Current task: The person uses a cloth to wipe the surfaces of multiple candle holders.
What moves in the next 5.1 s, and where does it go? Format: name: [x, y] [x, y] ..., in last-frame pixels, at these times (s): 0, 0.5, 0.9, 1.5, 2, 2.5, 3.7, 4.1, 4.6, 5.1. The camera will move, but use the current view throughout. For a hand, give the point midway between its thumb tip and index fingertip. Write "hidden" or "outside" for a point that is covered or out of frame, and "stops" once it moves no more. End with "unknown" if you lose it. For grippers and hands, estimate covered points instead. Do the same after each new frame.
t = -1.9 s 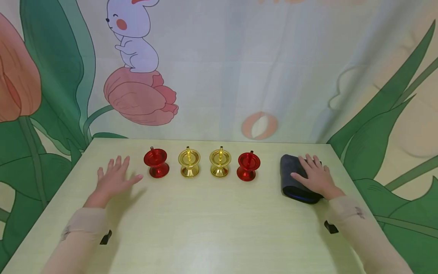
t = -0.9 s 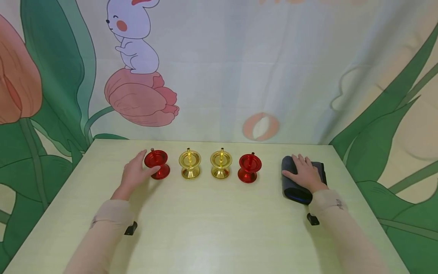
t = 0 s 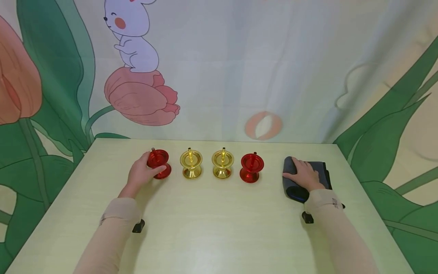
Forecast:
red candle holder: [159, 163] [160, 162] [161, 163] [159, 164] [159, 168] [169, 176] [197, 192] [206, 198] [213, 199] [210, 196]
gray cloth: [303, 180] [304, 181] [304, 182] [306, 186] [306, 189] [294, 190] [269, 193] [258, 192] [246, 194] [243, 203]
left hand: [163, 157] [163, 157] [164, 156] [163, 155] [163, 159] [174, 166] [205, 185] [214, 190] [220, 193] [220, 193]
right hand: [283, 163] [284, 163] [286, 164] [290, 162] [289, 161] [277, 162] [252, 164] [241, 163] [228, 165] [223, 176]

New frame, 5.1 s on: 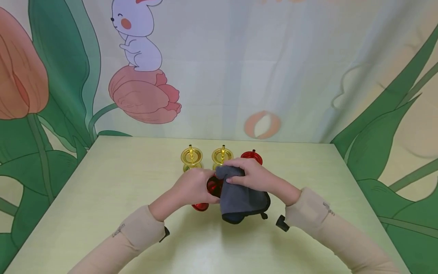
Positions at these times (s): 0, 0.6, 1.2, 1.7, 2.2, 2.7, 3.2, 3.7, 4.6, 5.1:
red candle holder: [210, 191] [210, 184] [209, 185] [213, 186] [209, 187] [209, 189] [214, 190] [214, 191] [215, 186] [219, 183]
gray cloth: [242, 196] [241, 200] [236, 202] [244, 192] [240, 194] [239, 195] [244, 207] [249, 210] [246, 204] [242, 198]
left hand: [220, 188] [219, 179] [217, 179] [222, 183] [220, 183] [220, 184] [223, 185] [224, 184] [225, 181] [224, 178]
right hand: [223, 171] [227, 170] [228, 171] [230, 169] [221, 183] [223, 191] [223, 182] [226, 185] [226, 179] [226, 172]

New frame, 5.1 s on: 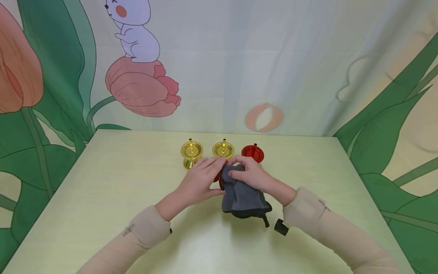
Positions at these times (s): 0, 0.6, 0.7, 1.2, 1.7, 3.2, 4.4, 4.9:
red candle holder: [220, 178] [219, 181] [220, 179] [216, 185] [217, 183] [213, 177] [214, 184] [214, 187]
gray cloth: [244, 194] [248, 198] [246, 196] [249, 201] [247, 197] [236, 199] [240, 200] [242, 201]
right hand: [227, 167] [228, 173] [228, 171] [226, 176] [228, 168] [224, 170] [228, 169] [229, 170]

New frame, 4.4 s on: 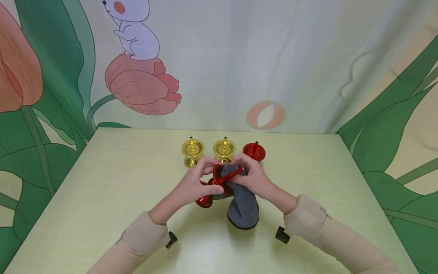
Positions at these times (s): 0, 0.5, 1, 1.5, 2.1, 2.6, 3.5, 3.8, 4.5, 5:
red candle holder: [214, 183] [215, 186] [218, 179] [218, 179] [221, 176] [219, 178] [220, 190] [214, 178] [212, 165] [217, 171]
gray cloth: [241, 199] [243, 200] [243, 197] [243, 199] [244, 196] [244, 198] [242, 194] [241, 189] [229, 194] [232, 196]
left hand: [222, 172] [222, 167] [220, 165] [225, 171] [222, 166] [225, 171] [224, 176] [214, 164] [210, 155] [214, 158]
right hand: [229, 168] [230, 169] [232, 166] [231, 167] [233, 165] [232, 167] [231, 165] [236, 161] [230, 165] [232, 163]

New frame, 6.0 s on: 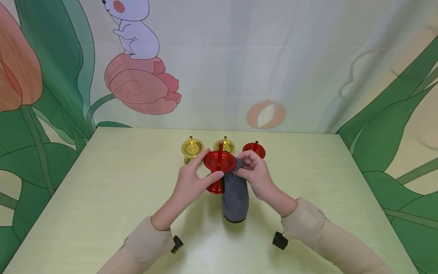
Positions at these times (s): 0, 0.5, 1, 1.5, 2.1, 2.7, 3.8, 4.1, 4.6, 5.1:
red candle holder: [218, 170] [224, 172] [222, 168] [224, 178] [217, 186] [175, 153] [155, 152] stops
gray cloth: [235, 193] [240, 193] [240, 188] [244, 196] [242, 202] [249, 196] [262, 194] stops
left hand: [216, 158] [219, 156] [221, 158] [222, 165] [216, 170] [176, 145] [158, 144] [158, 145] [170, 140] [194, 146]
right hand: [235, 163] [239, 161] [237, 161] [237, 165] [233, 170] [246, 170] [260, 168] [260, 168] [260, 168] [263, 168]

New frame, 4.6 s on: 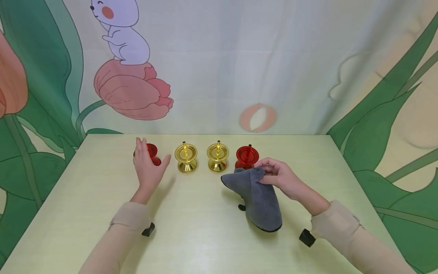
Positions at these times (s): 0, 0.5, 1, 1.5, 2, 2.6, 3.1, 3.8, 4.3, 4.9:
gray cloth: [257, 198] [259, 197] [260, 197] [257, 197] [253, 189] [242, 182] [236, 189] [234, 193] [236, 193] [244, 183]
gold candle holder: [186, 157] [186, 157] [188, 157] [189, 162] [198, 170] [214, 184] [215, 185] [217, 186] [216, 182] [215, 182]
left hand: [162, 145] [187, 150] [191, 151] [192, 154] [202, 162] [217, 174] stops
right hand: [254, 171] [257, 171] [258, 171] [255, 171] [254, 164] [242, 158] [230, 164] [230, 169] [236, 166] [239, 163]

